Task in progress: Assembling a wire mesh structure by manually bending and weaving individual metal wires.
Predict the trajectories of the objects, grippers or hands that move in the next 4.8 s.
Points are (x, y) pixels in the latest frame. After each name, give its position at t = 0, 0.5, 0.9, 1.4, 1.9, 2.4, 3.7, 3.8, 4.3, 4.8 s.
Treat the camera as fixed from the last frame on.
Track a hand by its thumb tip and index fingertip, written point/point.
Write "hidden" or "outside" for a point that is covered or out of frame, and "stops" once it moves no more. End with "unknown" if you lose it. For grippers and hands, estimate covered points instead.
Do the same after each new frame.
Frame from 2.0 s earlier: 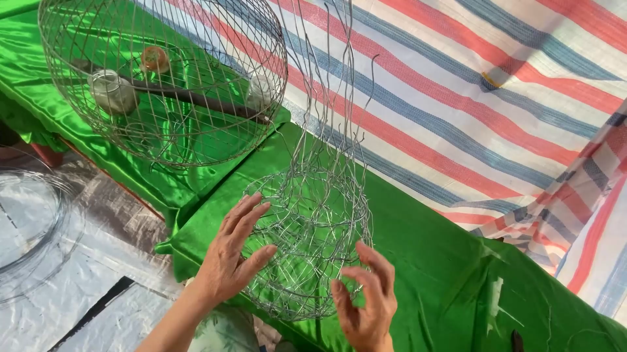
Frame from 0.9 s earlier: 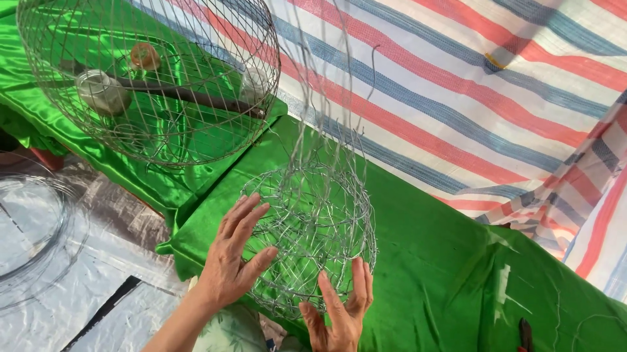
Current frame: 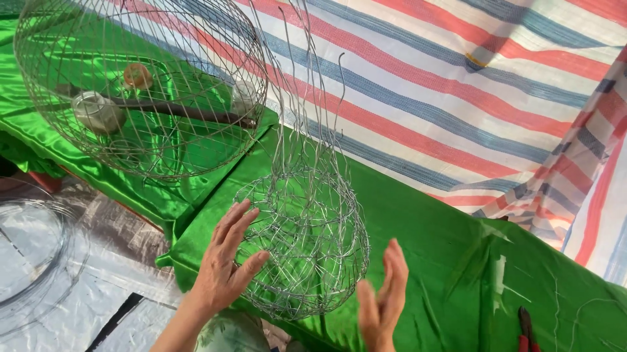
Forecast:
small woven silver wire basket with loose wire ends: (300, 244) (298, 248) (314, 237) (319, 239) (324, 237) (330, 235) (329, 239) (328, 242) (325, 246) (316, 248)
left hand: (269, 253)/(258, 211) (230, 259)/(231, 223) (239, 201)/(262, 184) (285, 228)/(271, 185) (345, 242)/(336, 220) (349, 233)/(335, 213) (342, 231)/(334, 219) (349, 248)/(334, 223) (314, 243)/(307, 215) (279, 222)/(290, 201)
right hand: (361, 285)/(384, 252) (374, 260)/(361, 238) (376, 295)/(379, 265) (360, 296)/(369, 271) (359, 298)/(370, 266) (385, 279)/(388, 269) (389, 247)/(415, 220) (388, 245)/(409, 220) (363, 251)/(380, 221) (340, 251)/(365, 212)

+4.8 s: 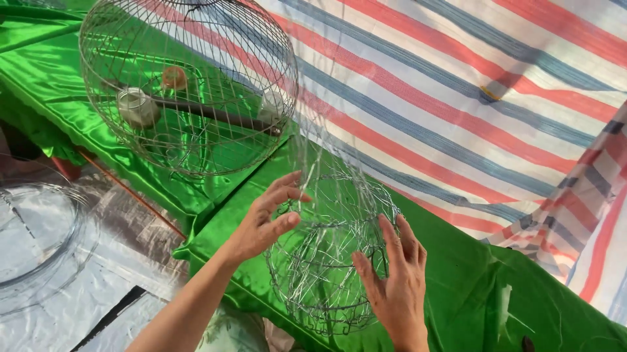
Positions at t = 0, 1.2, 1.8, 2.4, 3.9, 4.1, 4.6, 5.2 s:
small woven silver wire basket with loose wire ends: (331, 249) (341, 245) (348, 246) (346, 242) (346, 246) (347, 249) (335, 258) (333, 244)
left hand: (301, 220)/(310, 202) (343, 258)/(326, 238) (351, 258)/(329, 244) (358, 258)/(335, 242) (361, 263)/(353, 228) (350, 268)/(353, 225) (296, 274)/(286, 223) (264, 231)/(274, 206)
right hand: (354, 254)/(380, 220) (345, 260)/(365, 272) (355, 260)/(375, 282) (360, 262)/(380, 284) (380, 284)/(411, 249) (408, 291)/(419, 253) (406, 284)/(400, 261) (385, 283)/(397, 247)

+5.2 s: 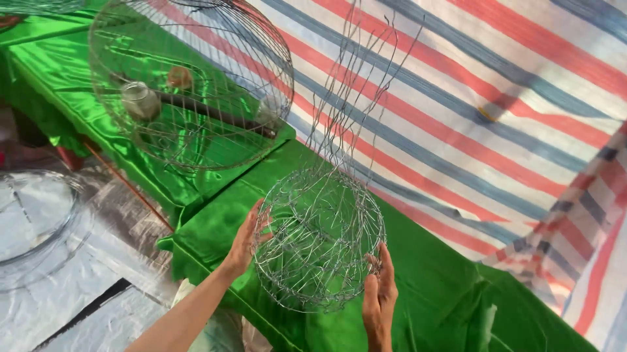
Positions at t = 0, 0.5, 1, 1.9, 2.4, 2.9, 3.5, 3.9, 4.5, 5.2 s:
small woven silver wire basket with loose wire ends: (319, 238) (326, 237) (319, 245) (310, 231) (309, 239) (304, 241) (313, 249) (314, 250) (304, 236) (302, 237)
left hand: (251, 220)/(265, 198) (251, 225)/(268, 215) (237, 213)/(261, 210) (240, 217)/(253, 206) (234, 239)/(246, 225) (240, 290)/(247, 256) (287, 323)/(298, 308) (295, 329)/(309, 320) (284, 279)/(274, 244) (270, 266)/(260, 228)
right hand: (368, 279)/(383, 245) (389, 279)/(399, 249) (380, 281)/(383, 260) (372, 284)/(368, 265) (377, 285)/(369, 268) (382, 256)/(366, 242) (384, 222)/(370, 221) (390, 275)/(382, 256) (353, 287)/(362, 270) (327, 280)/(337, 268)

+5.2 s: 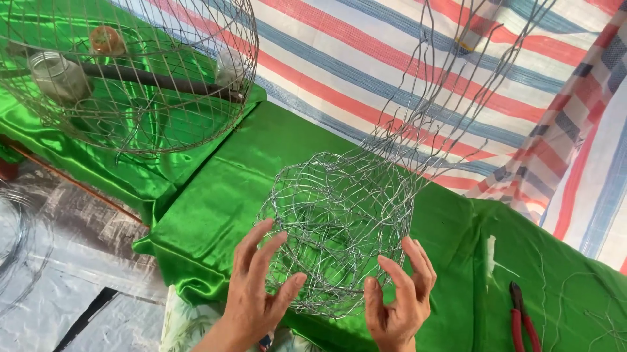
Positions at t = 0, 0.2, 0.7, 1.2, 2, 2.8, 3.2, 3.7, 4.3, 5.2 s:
small woven silver wire basket with loose wire ends: (333, 235) (335, 240) (330, 244) (328, 245) (321, 248) (328, 258) (327, 261) (327, 261) (338, 261) (339, 253)
left hand: (304, 275)/(285, 235) (304, 284)/(283, 236) (275, 274)/(253, 226) (261, 238)/(267, 207) (296, 326)/(284, 296) (302, 255)/(298, 230) (319, 227)/(321, 207) (335, 221)/(332, 205) (339, 218)/(329, 213) (265, 231)/(263, 208)
right hand: (369, 275)/(378, 261) (355, 272)/(372, 242) (397, 276)/(431, 250) (402, 277)/(397, 259) (402, 212)/(377, 197) (366, 267)/(367, 256) (335, 273)/(338, 258) (338, 272)/(340, 260) (340, 271)/(341, 259) (407, 272)/(410, 248)

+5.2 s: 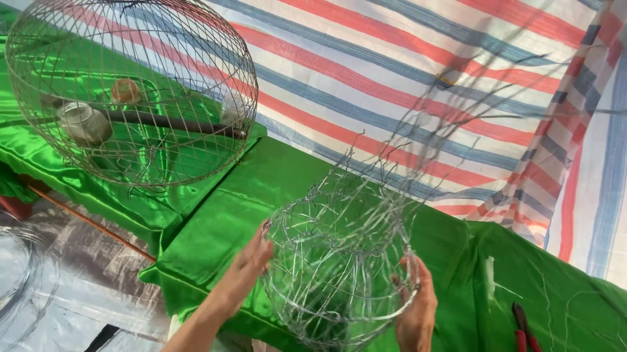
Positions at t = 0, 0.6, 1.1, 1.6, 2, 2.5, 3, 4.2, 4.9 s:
small woven silver wire basket with loose wire ends: (338, 264) (334, 257) (335, 255) (328, 252) (326, 252) (311, 249) (322, 251) (336, 245) (329, 249)
left hand: (267, 244)/(264, 224) (283, 325)/(265, 280) (274, 263)/(271, 243) (300, 258)/(289, 243) (299, 258)/(288, 244) (302, 247)/(298, 223) (265, 213)/(261, 187) (264, 261)/(261, 243) (283, 253)/(289, 241)
right hand: (406, 281)/(408, 258) (407, 217)/(379, 207) (425, 223)/(423, 210) (366, 255)/(366, 245) (356, 255)/(361, 239) (344, 243)/(343, 229) (402, 251)/(421, 229) (424, 217)/(416, 202) (390, 241)/(395, 218)

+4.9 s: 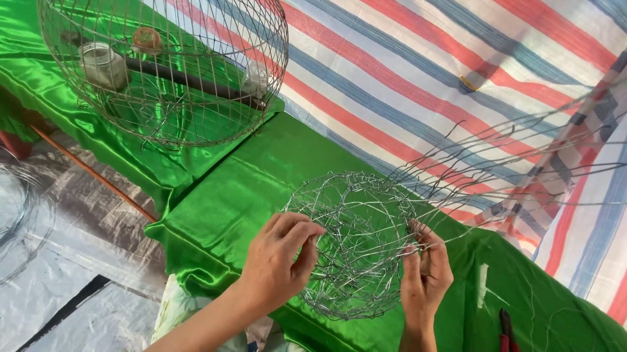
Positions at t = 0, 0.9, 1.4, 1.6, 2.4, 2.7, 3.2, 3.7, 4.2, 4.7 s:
small woven silver wire basket with loose wire ends: (351, 245) (348, 240) (347, 239) (345, 241) (344, 243) (343, 243) (340, 252) (342, 250) (341, 245) (347, 251)
left hand: (311, 242)/(321, 231) (302, 258)/(318, 218) (326, 241)/(330, 228) (349, 238)/(357, 223) (380, 241)/(357, 238) (383, 247)/(349, 247) (380, 240)/(359, 251) (369, 228)/(368, 225) (363, 229)/(353, 237) (362, 226)/(373, 220)
right hand: (409, 248)/(418, 226) (408, 244)/(414, 232) (408, 244)/(414, 232) (409, 243)/(416, 226) (403, 244)/(408, 234) (401, 245)/(407, 231) (401, 254)/(409, 235) (402, 253)/(410, 235) (400, 247)/(406, 229) (403, 256)/(411, 238)

